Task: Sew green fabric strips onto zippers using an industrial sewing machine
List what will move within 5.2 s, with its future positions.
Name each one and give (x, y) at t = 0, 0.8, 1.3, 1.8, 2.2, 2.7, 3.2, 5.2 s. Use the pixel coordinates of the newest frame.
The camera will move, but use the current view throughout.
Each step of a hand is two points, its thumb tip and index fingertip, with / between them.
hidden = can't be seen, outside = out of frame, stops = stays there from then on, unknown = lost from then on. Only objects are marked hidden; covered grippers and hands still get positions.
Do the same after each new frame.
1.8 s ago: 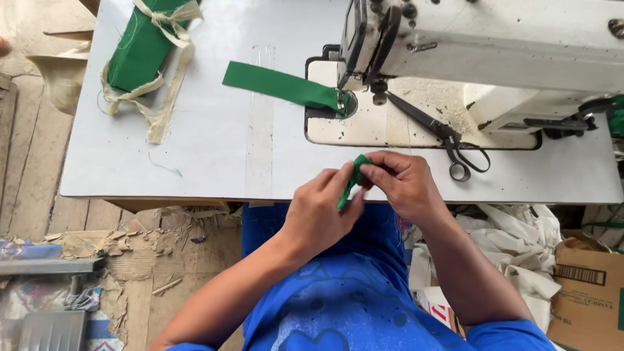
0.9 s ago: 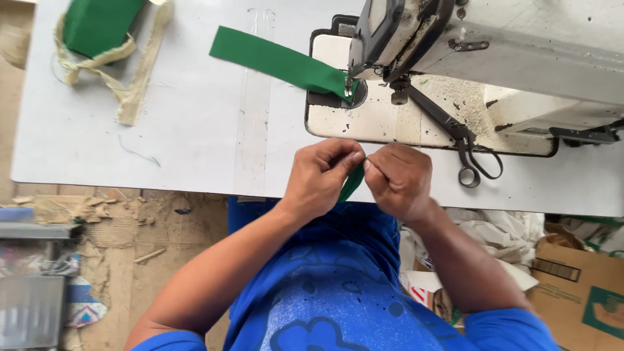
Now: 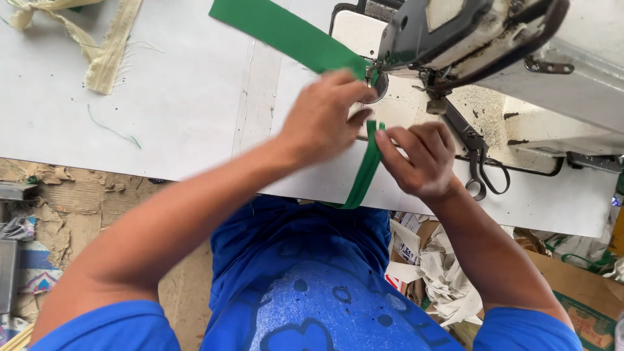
green zipper: (366, 174) (348, 152) (345, 151) (350, 153) (347, 151) (345, 147) (341, 141) (345, 146)
green fabric strip: (288, 34) (283, 36) (283, 34) (281, 34) (291, 30) (306, 44) (360, 47) (321, 19)
left hand: (369, 114)/(374, 99) (356, 81)/(351, 85) (354, 82)/(350, 87) (358, 85)/(343, 93) (348, 89)/(347, 92) (341, 81)/(353, 81) (353, 73)/(356, 74) (356, 71)/(370, 76)
right hand: (387, 140)/(377, 137) (367, 99)/(364, 99) (373, 91)/(367, 95) (370, 86)/(369, 91) (364, 113)/(368, 88) (361, 121)/(368, 99) (358, 115)/(367, 90) unknown

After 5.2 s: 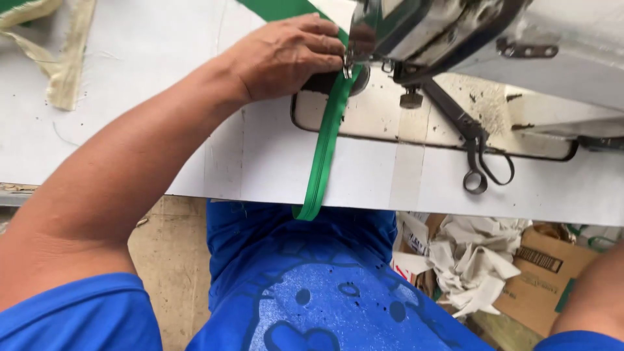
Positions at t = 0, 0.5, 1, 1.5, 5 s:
green zipper: (325, 146) (326, 148) (329, 149) (327, 148) (301, 156)
green fabric strip: (288, 9) (267, 8) (338, 42) (205, 91) hidden
left hand: (328, 63)/(345, 67) (322, 52)/(341, 67) (331, 68)/(327, 76) (310, 77)/(309, 81) unknown

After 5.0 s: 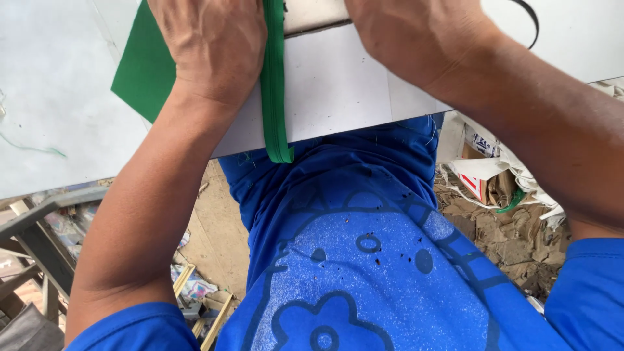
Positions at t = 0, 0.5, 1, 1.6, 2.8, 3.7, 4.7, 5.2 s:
green zipper: (273, 83) (285, 78) (299, 72) (316, 69) (312, 55) (326, 53) (320, 54) (319, 46)
green fabric strip: hidden hidden outside (269, 16) outside (284, 46) (287, 53) (287, 57)

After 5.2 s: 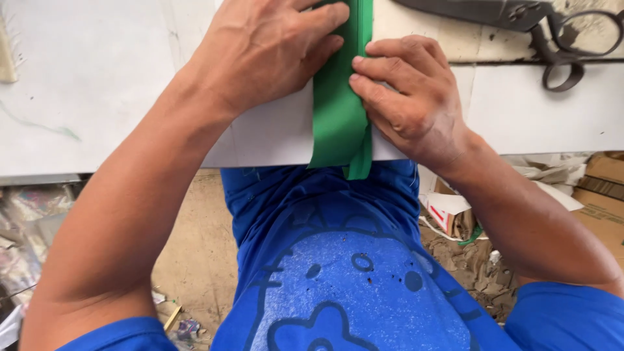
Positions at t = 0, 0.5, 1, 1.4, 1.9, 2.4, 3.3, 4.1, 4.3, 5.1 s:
green zipper: (363, 83) (354, 81) (362, 79) (360, 84) (362, 98) (359, 120) (344, 134) (359, 94) stops
green fabric strip: (336, 88) (329, 50) (336, 51) (335, 52) (335, 56) (334, 56) (355, 83) (331, 88) (331, 91) (337, 100)
left hand: (330, 33)/(324, 28) (292, 36)/(339, 5) (349, 111)/(354, 114) (350, 148)/(356, 145) (348, 147)/(352, 140) (356, 132)/(356, 129) unknown
right hand: (353, 81)/(351, 80) (347, 29)/(343, 24) outside/(503, 5) (376, 0)/(358, 5) (358, 76)/(356, 70) (352, 115)/(356, 93) (372, 101)/(384, 97) (347, 150)/(346, 142) (347, 150)/(345, 143) (346, 148)/(349, 146)

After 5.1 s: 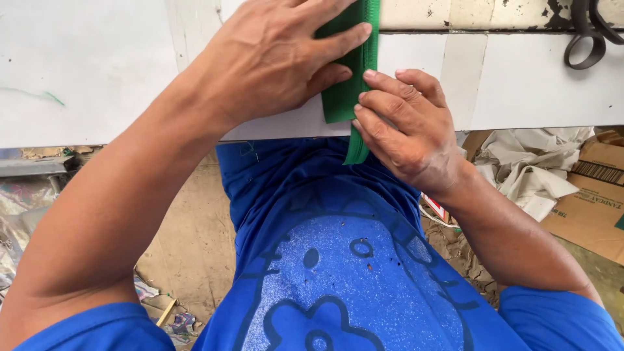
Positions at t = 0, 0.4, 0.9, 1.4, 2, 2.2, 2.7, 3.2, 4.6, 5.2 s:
green zipper: (370, 57) (373, 44) (369, 3) outside outside outside outside outside outside outside
green fabric strip: (343, 63) (346, 40) outside outside outside outside outside outside outside outside
left hand: (350, 66)/(361, 32) (341, 93)/(366, 66) (337, 25)/outside (344, 7)/outside (347, 65)/(353, 6) (347, 49)/outside outside outside outside outside
right hand: (353, 116)/(356, 114) (357, 113)/(359, 110) (354, 41)/(359, 45) (356, 15)/(357, 18) (358, 13)/(356, 16) outside/(362, 1) outside outside (357, 9)/outside outside

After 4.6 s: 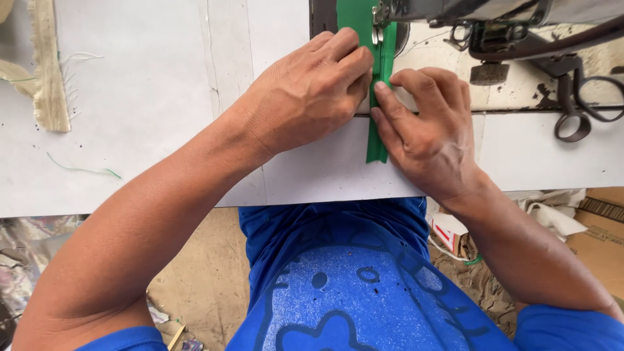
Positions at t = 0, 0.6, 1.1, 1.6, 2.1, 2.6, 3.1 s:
green zipper: (385, 59) (379, 54) (379, 56) (379, 43) (280, 34) (264, 24) (262, 20)
green fabric strip: (355, 18) (366, 10) (329, 32) (291, 54) (250, 78) (223, 61) (221, 57)
left hand: (362, 66)/(346, 82) (351, 54)/(352, 53) (329, 36)/(344, 41) (337, 39)/(348, 40) (369, 58)/(349, 58) (366, 45)/(349, 56) (349, 42)/(365, 29)
right hand: (375, 101)/(377, 85) (376, 84)/(380, 54) (373, 82)/(378, 53) (373, 76)/(381, 43) (425, 16)/(420, 15) (401, 61)/(387, 60) (435, 29)/(402, 10)

